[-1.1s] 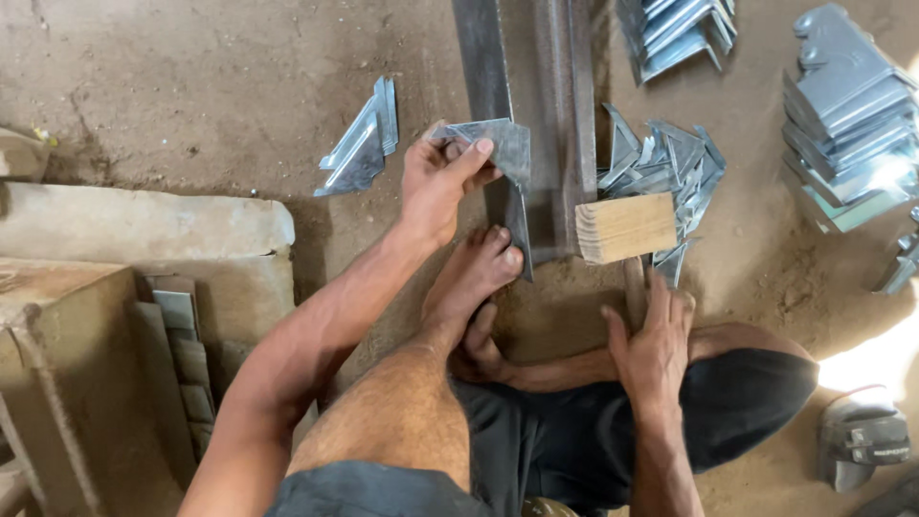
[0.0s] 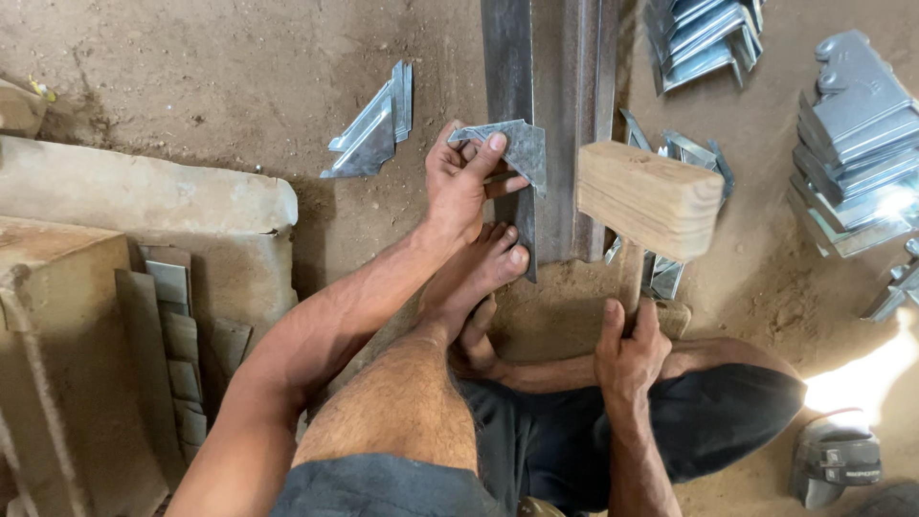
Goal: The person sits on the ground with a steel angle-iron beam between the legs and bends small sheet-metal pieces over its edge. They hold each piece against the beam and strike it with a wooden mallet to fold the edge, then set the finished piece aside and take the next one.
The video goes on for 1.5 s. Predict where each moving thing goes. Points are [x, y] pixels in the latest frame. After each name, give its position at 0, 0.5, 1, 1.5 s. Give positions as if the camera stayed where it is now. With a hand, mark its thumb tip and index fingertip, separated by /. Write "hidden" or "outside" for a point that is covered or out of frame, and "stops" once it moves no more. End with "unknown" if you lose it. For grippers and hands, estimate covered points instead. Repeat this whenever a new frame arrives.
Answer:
wooden mallet: [648, 203] [813, 306] [621, 165] [791, 164]
right hand: [611, 300]/[624, 311] [649, 324]/[632, 327] [623, 281]/[607, 290] [673, 283]/[642, 292]

